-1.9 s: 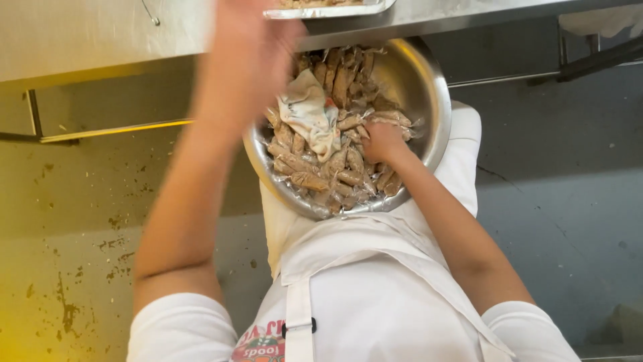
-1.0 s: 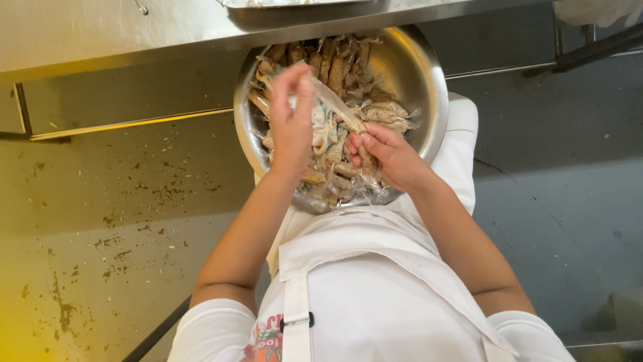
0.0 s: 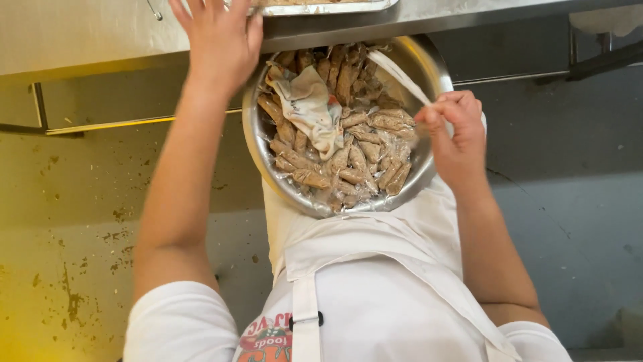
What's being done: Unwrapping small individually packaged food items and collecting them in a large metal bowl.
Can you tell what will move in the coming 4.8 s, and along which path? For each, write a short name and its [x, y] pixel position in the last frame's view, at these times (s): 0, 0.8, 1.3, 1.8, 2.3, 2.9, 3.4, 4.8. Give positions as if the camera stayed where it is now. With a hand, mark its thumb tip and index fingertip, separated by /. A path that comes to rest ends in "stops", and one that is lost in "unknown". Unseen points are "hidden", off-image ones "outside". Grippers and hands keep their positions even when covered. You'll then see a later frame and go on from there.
white patterned cloth: [309, 109] [309, 109] [309, 109] [309, 109] [320, 117] [303, 119] stops
plastic-wrapped sausage link: [412, 88] [352, 133] [347, 162] [354, 149] [345, 144] [338, 104] hidden hidden
right hand: [425, 113]/[415, 122] [358, 141]/[356, 134] [351, 163]/[351, 153] [355, 156]/[348, 154] [351, 145]/[346, 153] [351, 102]/[340, 99] [360, 150]/[362, 149] [353, 146]/[350, 153]

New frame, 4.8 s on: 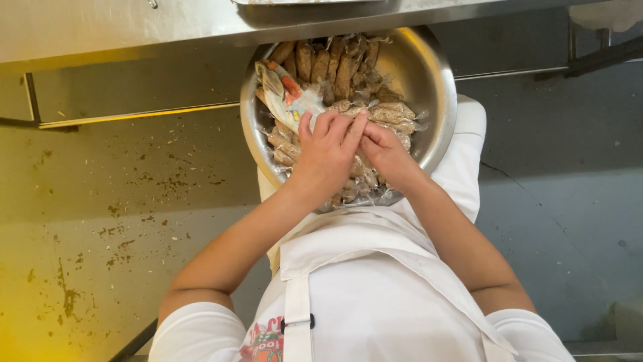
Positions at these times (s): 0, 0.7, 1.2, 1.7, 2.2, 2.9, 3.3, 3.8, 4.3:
white patterned cloth: [289, 99] [289, 99] [289, 99] [289, 99] [289, 99] [289, 99] [289, 99] [289, 99] [342, 126]
plastic-wrapped sausage link: [360, 141] [437, 75] [366, 115] [347, 162] [359, 166] [360, 154] [351, 162] [351, 161] [347, 140]
left hand: [354, 138]/[361, 123] outside [359, 123]/[369, 139] [321, 69]/[317, 56] [306, 41]/outside [358, 155]/[356, 153] [349, 164]/[349, 160] [342, 135]/[346, 134] [343, 128]/[342, 121]
right hand: [354, 139]/[351, 146] [441, 109]/[429, 114] [369, 102]/[366, 105] [353, 149]/[352, 145] [376, 154]/[368, 153] [365, 149]/[364, 139] [354, 161]/[356, 154] [350, 147]/[343, 147] [351, 136]/[347, 134]

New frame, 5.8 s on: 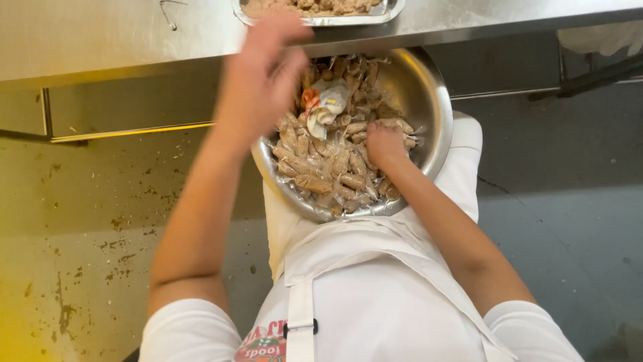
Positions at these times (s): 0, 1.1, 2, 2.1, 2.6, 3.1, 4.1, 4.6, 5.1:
white patterned cloth: [323, 106] [323, 106] [323, 106] [323, 106] [323, 106] [323, 106] [360, 109] [310, 108] [299, 106]
plastic-wrapped sausage link: [368, 133] [367, 154] [363, 122] [342, 130] [357, 140] [353, 151] [364, 102] [335, 68] hidden
left hand: [299, 60]/[299, 32] [354, 154]/[368, 131] [290, 99]/[286, 59] [337, 133]/[335, 111] [354, 139]/[357, 135] [349, 155]/[348, 152] [365, 123]/[366, 107] [319, 82]/[309, 63] [261, 14]/outside
right hand: [370, 139]/[374, 130] [361, 147]/[355, 156] [375, 133]/[373, 133] [352, 134]/[356, 137] [357, 146]/[357, 139] [356, 149]/[357, 141] [372, 120]/[365, 122] [355, 90]/[345, 97] [381, 112]/[377, 121]

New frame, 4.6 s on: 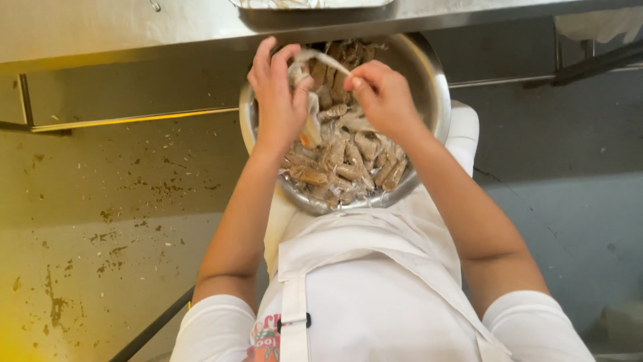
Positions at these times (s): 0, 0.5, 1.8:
plastic-wrapped sausage link: hidden [377, 117] [358, 143]
left hand: [315, 79]/[305, 58] [255, 6]/outside [350, 141]/[349, 138]
right hand: [352, 87]/[342, 94] [377, 109]/[374, 118] [361, 140]/[367, 153]

